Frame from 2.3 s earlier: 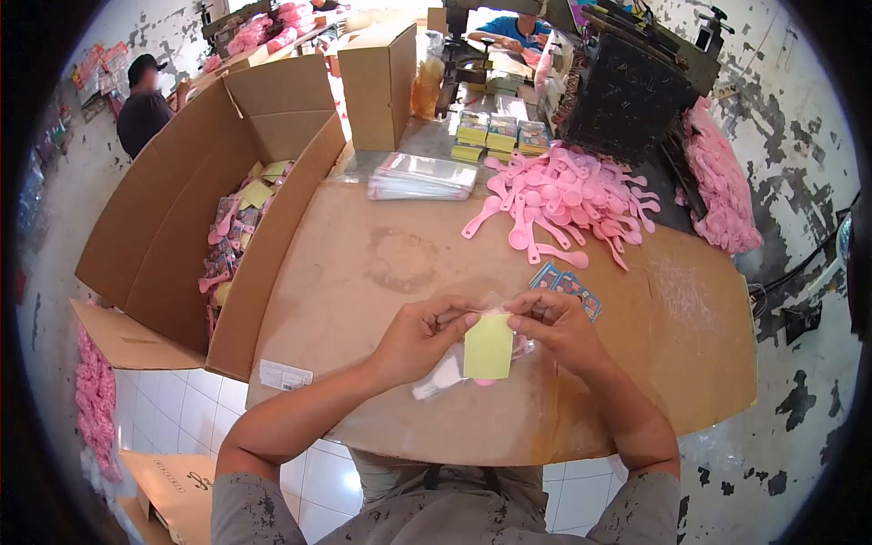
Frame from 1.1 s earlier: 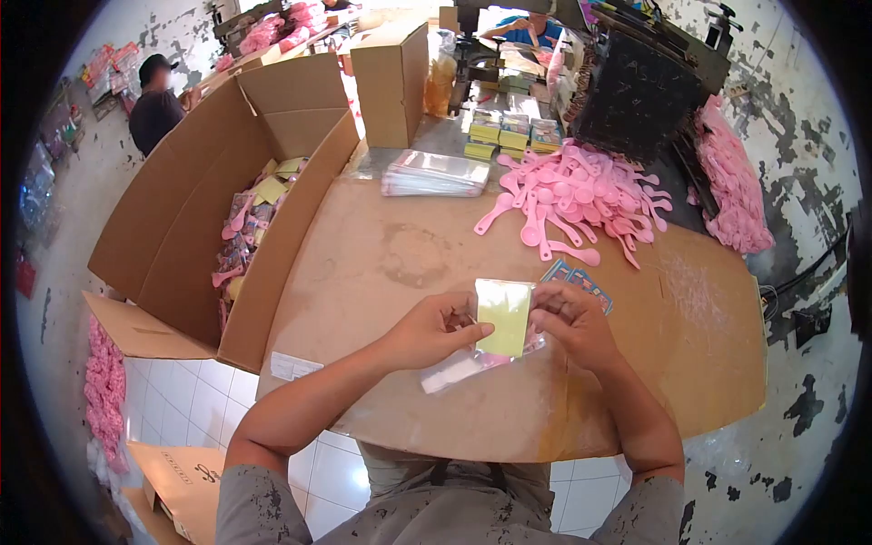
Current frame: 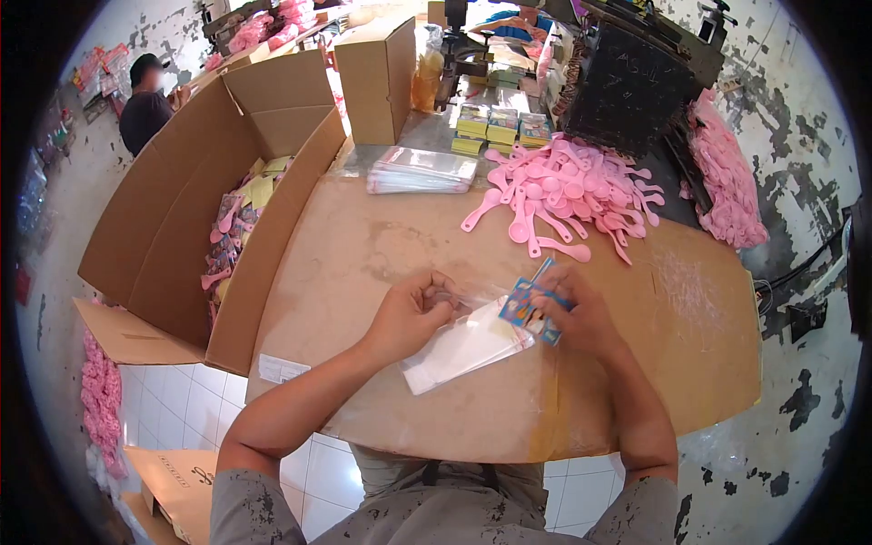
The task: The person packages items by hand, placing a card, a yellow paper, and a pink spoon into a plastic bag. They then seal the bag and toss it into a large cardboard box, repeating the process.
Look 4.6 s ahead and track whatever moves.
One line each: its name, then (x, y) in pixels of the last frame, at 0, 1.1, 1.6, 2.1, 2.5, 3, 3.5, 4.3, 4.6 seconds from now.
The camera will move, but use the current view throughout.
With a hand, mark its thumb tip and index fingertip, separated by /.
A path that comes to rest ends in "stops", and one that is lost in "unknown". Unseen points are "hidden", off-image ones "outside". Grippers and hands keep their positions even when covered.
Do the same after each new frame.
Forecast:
clear plastic bag: (450, 327) (454, 342) (455, 351) (467, 343) (465, 339) (468, 345) (464, 346) (461, 350) (486, 339)
blue picture card with yellow back: (533, 311) (522, 290) (498, 331) (466, 349) (462, 344) (466, 348) (464, 351) (455, 363) (458, 365)
pink plastic spoon: (564, 248) (564, 248) (564, 248) (564, 248) (544, 264) (516, 286) (514, 289) (456, 362) (497, 354)
left hand: (456, 305)/(461, 291) (473, 321)/(479, 303) (477, 333)/(482, 302) (477, 334)/(488, 300) (474, 325)/(483, 296) (480, 330)/(489, 312) (478, 328)/(488, 309) (478, 328)/(493, 308) (472, 324)/(486, 287)
right hand: (540, 303)/(542, 292) (539, 294)/(540, 268) (512, 322)/(505, 297) (528, 290)/(524, 279) (566, 233)/(562, 206) (535, 268)/(537, 235) (530, 276)/(534, 242) (507, 294)/(495, 285) (499, 326)/(494, 320)

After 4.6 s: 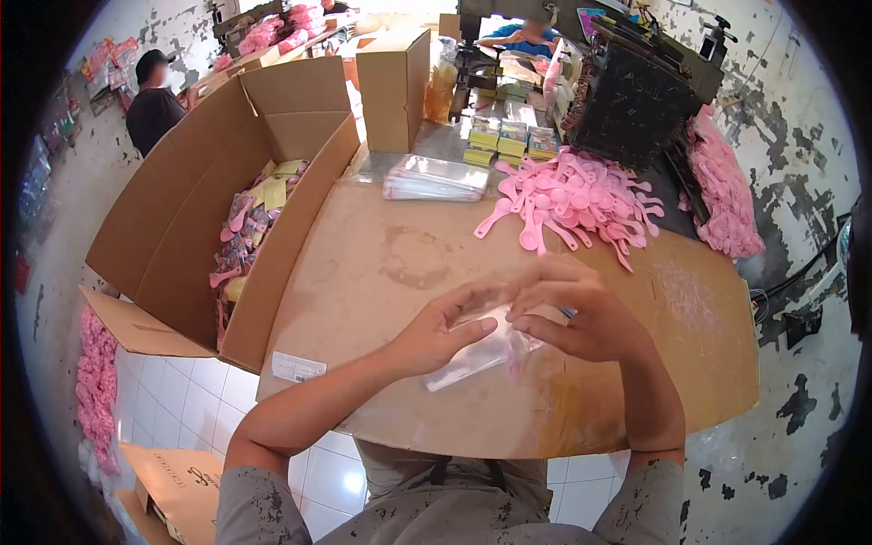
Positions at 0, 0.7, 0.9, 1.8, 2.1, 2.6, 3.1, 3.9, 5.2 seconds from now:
clear plastic bag: (507, 334) (491, 351) (489, 359) (494, 356) (492, 347) (498, 341) (502, 340) (508, 344) hidden
blue picture card with yellow back: (480, 358) (493, 359) (489, 367) (489, 366) (490, 358) (498, 351) (502, 341) (507, 345) hidden
pink plastic spoon: (515, 349) (486, 373) (478, 380) (475, 378) (484, 373) (491, 369) (496, 356) (502, 360) hidden
left hand: (491, 321)/(503, 287) (487, 325)/(496, 295) (485, 336)/(497, 297) (495, 331)/(506, 302) (489, 316)/(499, 292) (490, 306)/(501, 295) (489, 312)/(497, 304) (482, 308)/(495, 307) (478, 305)/(474, 284)
right hand: (522, 319)/(518, 314) (503, 306)/(500, 288) (502, 306)/(502, 297) (579, 284)/(583, 280) (700, 284)/(696, 281) (571, 323)/(566, 298) (524, 311)/(516, 303) (532, 319)/(523, 312) (585, 302)/(591, 279)

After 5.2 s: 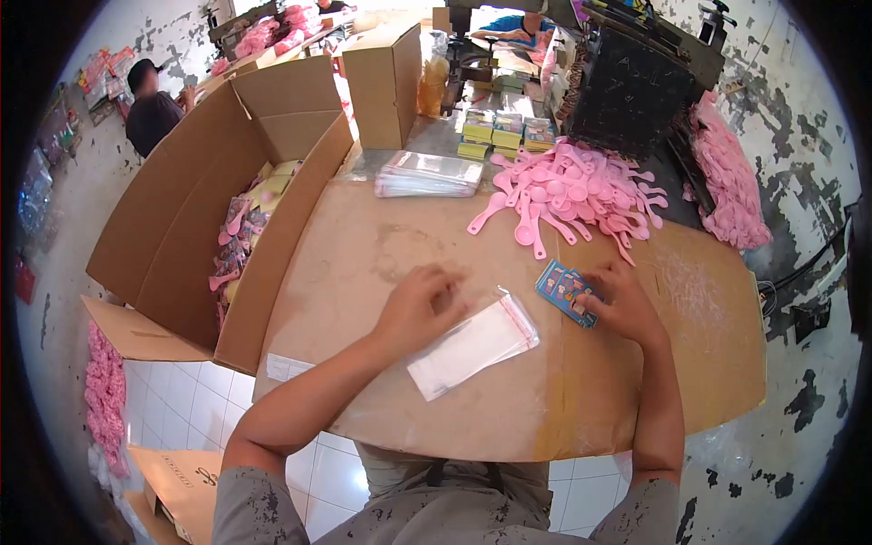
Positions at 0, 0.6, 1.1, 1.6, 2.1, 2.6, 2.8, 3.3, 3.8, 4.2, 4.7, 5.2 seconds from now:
clear plastic bag: (470, 346) (470, 346) (465, 345) (461, 330) (464, 350) (465, 359) (464, 358) (469, 364) (473, 352) (472, 346) (464, 336) (466, 337)
blue picture card with yellow back: (568, 293) (545, 311) (509, 346) (534, 324) (537, 309) (532, 312) (538, 308) (509, 339) (493, 328) (471, 346) (462, 336) (464, 336)
pink plastic spoon: hidden hidden hidden hidden hidden hidden hidden hidden hidden hidden (536, 229) (556, 241)
left hand: (469, 305)/(465, 283) (474, 320)/(475, 300) (469, 315)/(467, 307) (464, 294)/(463, 268) (481, 330)/(489, 302) (490, 333)/(496, 313) (489, 333)/(495, 316) (492, 342)/(503, 311) (487, 335)/(493, 303) (483, 338)/(492, 301) (480, 321)/(487, 291) (479, 319)/(486, 289)
right hand: (583, 300)/(589, 274) (554, 310)/(552, 301) (515, 354)/(513, 340) (542, 326)/(536, 312) (550, 310)/(546, 287) (545, 312)/(541, 289) (549, 309)/(547, 286) (519, 329)/(518, 306) (514, 329)/(516, 311) (515, 314)/(513, 303) (536, 224)/(542, 219) (587, 236)/(581, 229)

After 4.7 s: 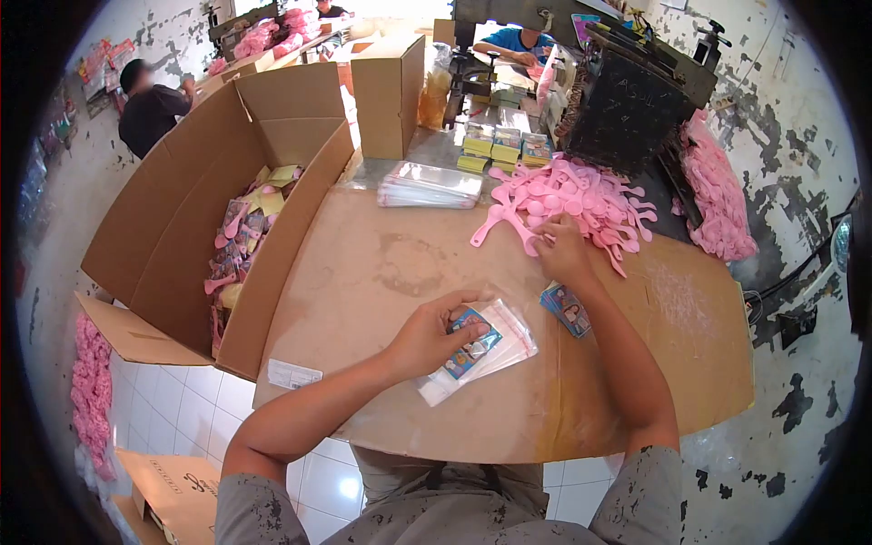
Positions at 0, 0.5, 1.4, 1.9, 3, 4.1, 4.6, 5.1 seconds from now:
clear plastic bag: (470, 342) (471, 343) (475, 347) (475, 354) (501, 329) (478, 360) (486, 361) (493, 352)
blue picture card with yellow back: (467, 342) (469, 342) (472, 350) (473, 357) hidden (472, 376) (482, 375) (489, 367)
pink plastic spoon: (534, 241) (556, 253) (533, 310) (530, 331) (523, 329) hidden (485, 344) (489, 337)
left hand: (485, 328)/(491, 299) (484, 325)/(490, 298) (487, 337)/(493, 306) (492, 345)/(499, 323) (494, 352)/(508, 304) (485, 337)/(496, 293) (484, 329)/(499, 303) (485, 320)/(499, 309)
right hand: (534, 236)/(540, 231) (585, 248)/(580, 242) (547, 316)/(537, 305) (542, 326)/(534, 319) (541, 307)/(536, 298) (537, 284)/(545, 277) (715, 280)/(707, 273) (700, 290)/(694, 276)

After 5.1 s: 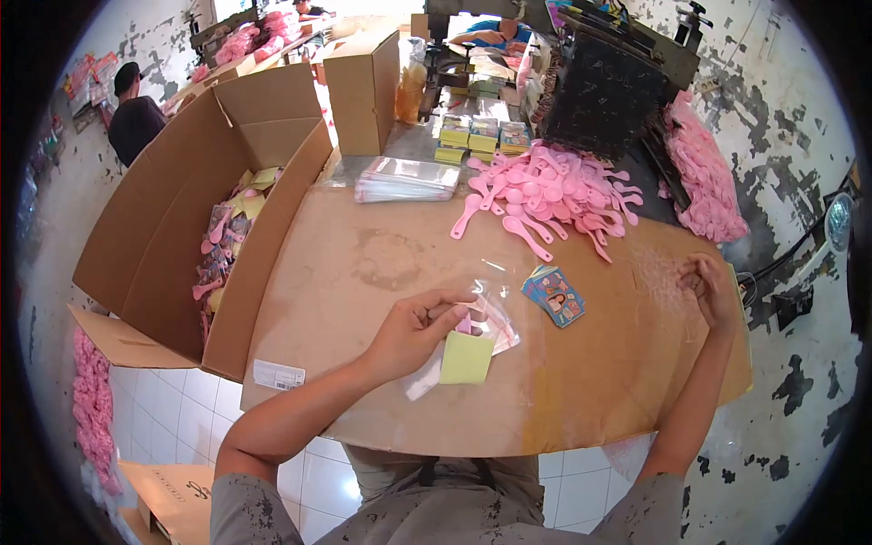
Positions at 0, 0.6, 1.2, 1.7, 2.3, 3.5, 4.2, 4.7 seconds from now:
clear plastic bag: (470, 343) (470, 339) (469, 344) (476, 340) (478, 346) (485, 330) hidden hidden
blue picture card with yellow back: (467, 358) (465, 359) (466, 362) (475, 357) (479, 357) (487, 339) hidden hidden
pink plastic spoon: (466, 328) (468, 327) (471, 330) (471, 326) (473, 329) (474, 310) (236, 196) (236, 196)
blue picture card with yellow back: (557, 297) (557, 297) (557, 297) (557, 297) (557, 297) (557, 297) (554, 296) (538, 307)
left hand: (460, 311)/(475, 299) (458, 312)/(467, 308) (460, 318)/(469, 313) (461, 311)/(472, 305) (461, 317)/(473, 307) (469, 337)/(475, 313) (456, 324)/(452, 299) (453, 315)/(451, 300)
right hand: (688, 272)/(681, 258) (690, 280)/(689, 258) (711, 279)/(708, 277) (577, 302)/(560, 292) (503, 318)/(494, 313) (510, 320)/(508, 289) (566, 298)/(575, 286) (547, 307)/(543, 299)

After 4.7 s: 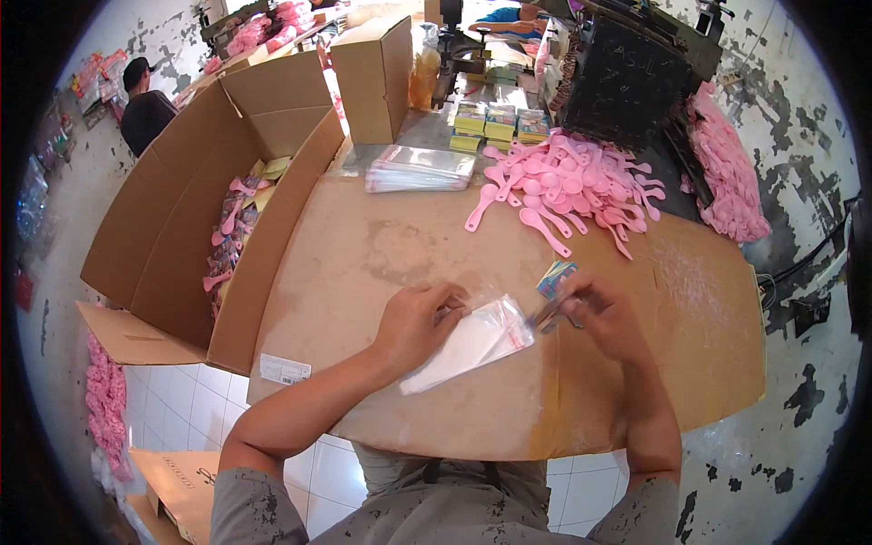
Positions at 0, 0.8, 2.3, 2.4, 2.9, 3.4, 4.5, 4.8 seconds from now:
clear plastic bag: (459, 347) (458, 350) (467, 345) (467, 343) (466, 346) (468, 364) (490, 358) (484, 356)
blue picture card with yellow back: (553, 308) (536, 304) (467, 348) (467, 346) (466, 346) (464, 370) (492, 372) (484, 371)
pink plastic spoon: hidden hidden (594, 249) (592, 250) (522, 325) (472, 370) hidden hidden
left hand: (463, 313)/(462, 298) (478, 326)/(483, 306) (479, 330)/(488, 305) (478, 331)/(485, 303) (480, 331)/(490, 306) (486, 352)/(502, 335) (475, 336)/(498, 316) (477, 330)/(494, 303)
right hand: (563, 309)/(559, 299) (547, 299)/(546, 281) (607, 265)/(609, 252) (601, 268)/(600, 257) (546, 324)/(534, 316) (517, 333)/(477, 294) (501, 309)/(500, 298) (502, 303)/(500, 288)

